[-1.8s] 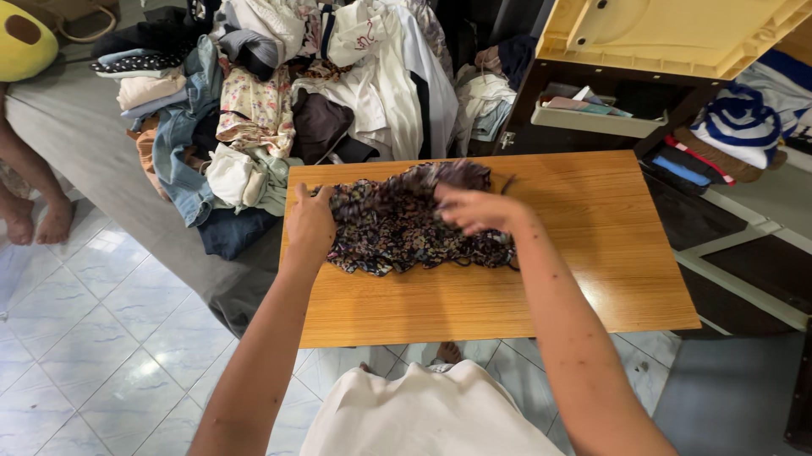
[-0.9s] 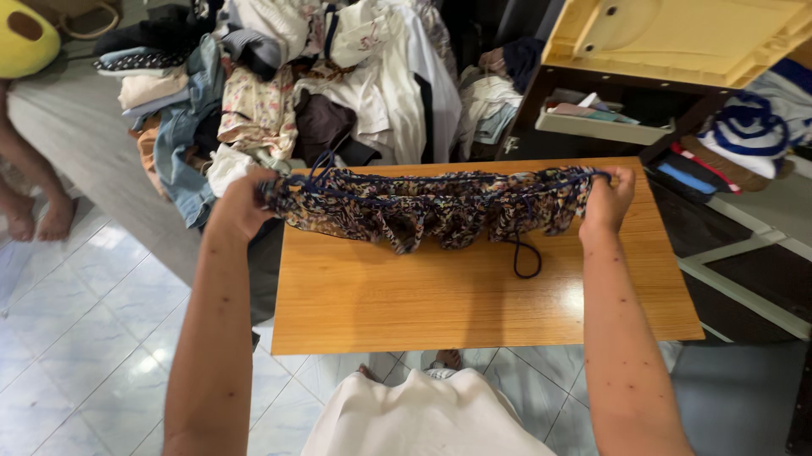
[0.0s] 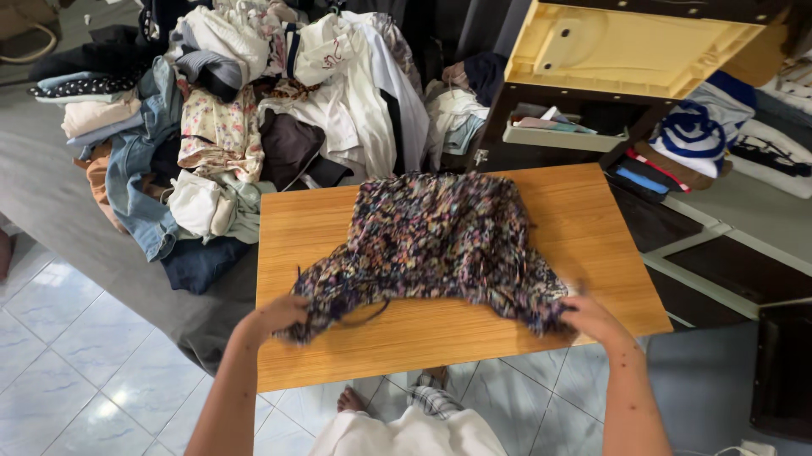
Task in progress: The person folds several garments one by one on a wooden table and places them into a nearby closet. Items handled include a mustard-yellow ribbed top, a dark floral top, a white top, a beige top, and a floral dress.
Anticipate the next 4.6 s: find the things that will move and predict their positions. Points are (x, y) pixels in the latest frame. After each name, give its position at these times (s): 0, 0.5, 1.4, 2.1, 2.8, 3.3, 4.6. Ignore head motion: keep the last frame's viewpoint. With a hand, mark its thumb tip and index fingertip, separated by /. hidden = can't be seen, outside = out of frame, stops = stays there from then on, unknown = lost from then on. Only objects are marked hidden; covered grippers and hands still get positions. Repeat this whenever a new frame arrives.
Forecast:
dark floral top: (435, 243) (425, 259) (435, 248) (430, 246) (431, 280) (425, 263) (456, 265)
left hand: (304, 318)/(311, 313) (316, 331)/(277, 293) (325, 322)/(314, 315) (461, 337)/(478, 288) (383, 290)/(393, 292) (359, 263)/(349, 251) (428, 292)/(430, 280)
right hand: (562, 314)/(557, 298) (534, 331)/(557, 315) (376, 327)/(377, 272) (518, 263)/(507, 233) (501, 279)/(491, 276) (429, 260)/(434, 230) (472, 293)/(473, 281)

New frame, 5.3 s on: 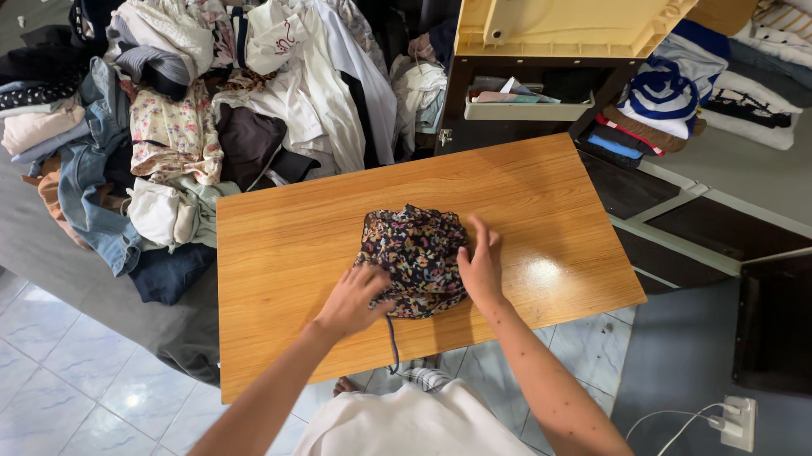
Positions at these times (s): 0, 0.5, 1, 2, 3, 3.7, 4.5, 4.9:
dark floral top: (414, 260) (414, 250) (411, 243) (401, 242) (426, 224) (574, 130) (583, 118) (593, 112)
left hand: (387, 298)/(386, 281) (367, 276)/(367, 273) (392, 266)/(369, 248) (420, 277)/(405, 240) (381, 211)/(409, 204) (601, 96)/(626, 97) (612, 72)/(624, 74) (603, 85)/(608, 83)
right hand: (461, 247)/(471, 217) (451, 283)/(453, 281) (448, 255)/(459, 256) (421, 262)/(419, 246) (497, 207)/(506, 216) (697, 101)/(670, 98) (669, 94)/(657, 97) (709, 56)/(691, 65)

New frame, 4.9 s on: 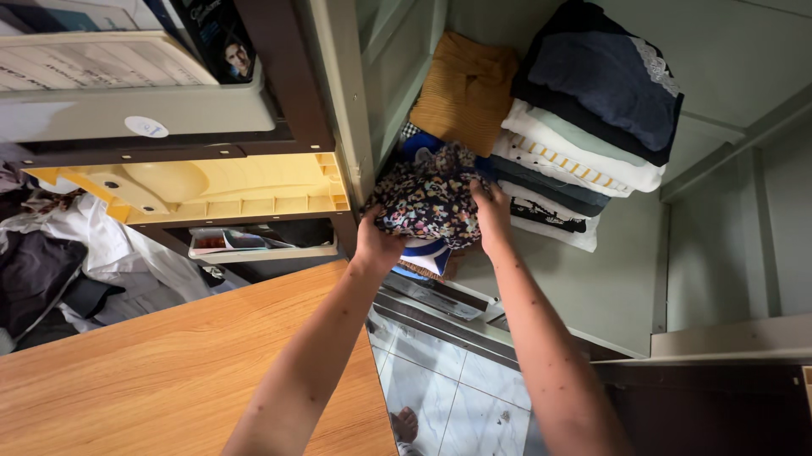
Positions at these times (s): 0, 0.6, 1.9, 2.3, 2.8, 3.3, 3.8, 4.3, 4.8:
left hand: (379, 207)/(395, 199) (398, 203)/(390, 206) (414, 246)/(425, 191) (392, 231)/(392, 207) (283, 276)/(292, 261) outside outside outside outside
right hand: (471, 183)/(466, 186) (434, 253)/(435, 222) (447, 214)/(461, 205) (444, 233)/(472, 205) (299, 273)/(293, 263) (17, 347)/(23, 328) outside outside outside

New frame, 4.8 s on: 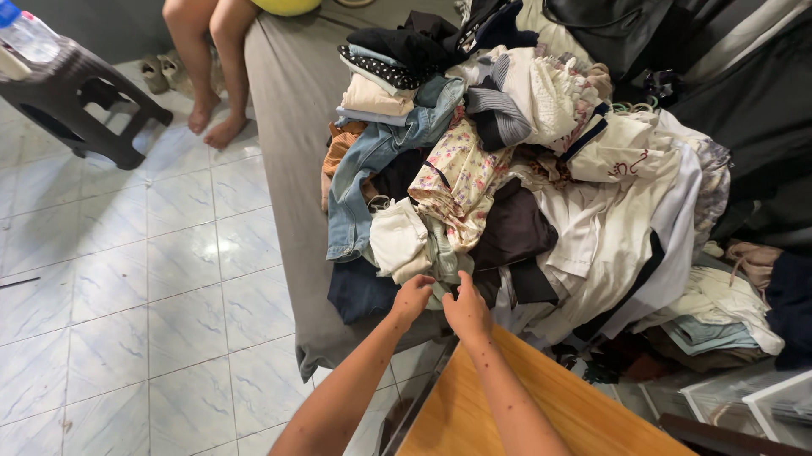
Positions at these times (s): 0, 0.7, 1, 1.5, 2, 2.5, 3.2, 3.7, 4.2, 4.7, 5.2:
white camisole top: (398, 236) (391, 229) (390, 216) (554, 279) outside outside outside outside outside outside outside
left hand: (427, 293)/(432, 284) (398, 228)/(383, 203) (400, 233)/(388, 220) (542, 309)/(568, 306) outside outside (482, 422)/(492, 397) (493, 425)/(501, 400) (462, 394)/(476, 377) (448, 382)/(454, 354) (540, 448)/outside
right hand: (449, 295)/(462, 274) (417, 294)/(428, 279) (427, 283)/(440, 260) (601, 280)/(583, 283) outside outside outside outside outside outside unknown

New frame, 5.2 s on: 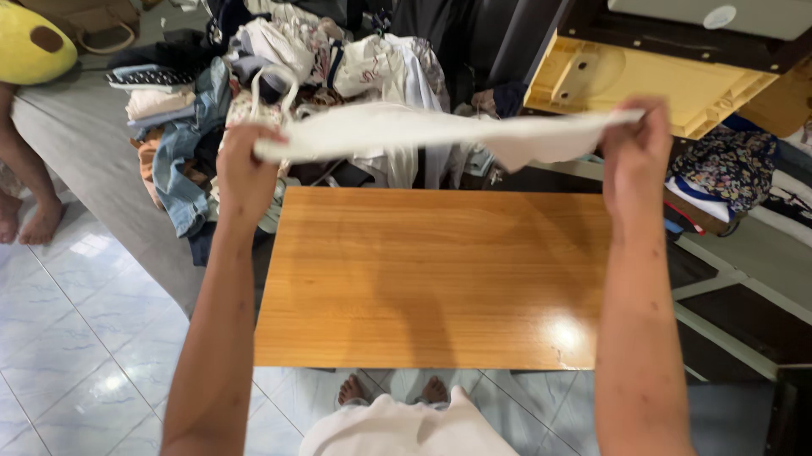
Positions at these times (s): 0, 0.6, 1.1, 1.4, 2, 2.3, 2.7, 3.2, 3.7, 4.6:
white camisole top: (438, 132) (414, 273) (409, 268) (409, 268) (414, 255) (423, 263) (426, 258) (437, 266) stops
left hand: (274, 154)/(278, 140) (312, 298)/(313, 293) (375, 267)/(372, 242) (372, 277)/(361, 251) (318, 306)/(325, 295) (325, 287)/(324, 277) (337, 251)/(332, 250) (352, 270)/(354, 261) (392, 289)/(388, 257) (370, 245)/(370, 222)
right hand: (602, 123)/(614, 116) (507, 319)/(508, 316) (439, 277)/(447, 251) (454, 284)/(460, 255) (502, 336)/(495, 323) (517, 307)/(518, 298) (522, 300)/(526, 283) (525, 297)/(537, 274) (474, 294)/(486, 268) (520, 246)/(534, 221)

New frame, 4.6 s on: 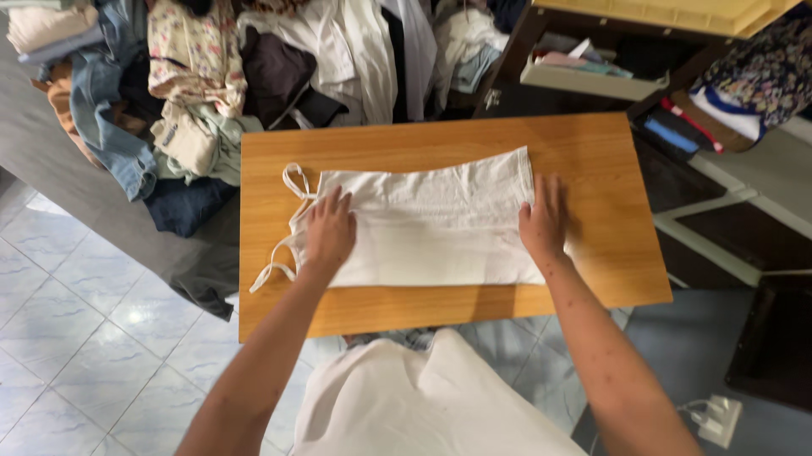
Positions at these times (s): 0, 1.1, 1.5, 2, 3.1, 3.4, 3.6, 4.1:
white camisole top: (425, 225) (409, 249) (405, 248) (405, 248) (406, 250) (412, 252) (395, 253) (390, 244)
left hand: (352, 218)/(349, 192) (314, 252)/(318, 243) (372, 247)/(364, 217) (374, 239)/(367, 211) (459, 257)/(463, 226) (469, 259)/(482, 227) (437, 215)/(453, 219) (447, 251)/(449, 224)
right hand: (522, 205)/(539, 175) (520, 241)/(509, 233) (381, 242)/(377, 216) (411, 227)/(415, 195) (508, 238)/(529, 229) (514, 238)/(531, 204) (476, 231)/(488, 202) (466, 247)/(480, 231)

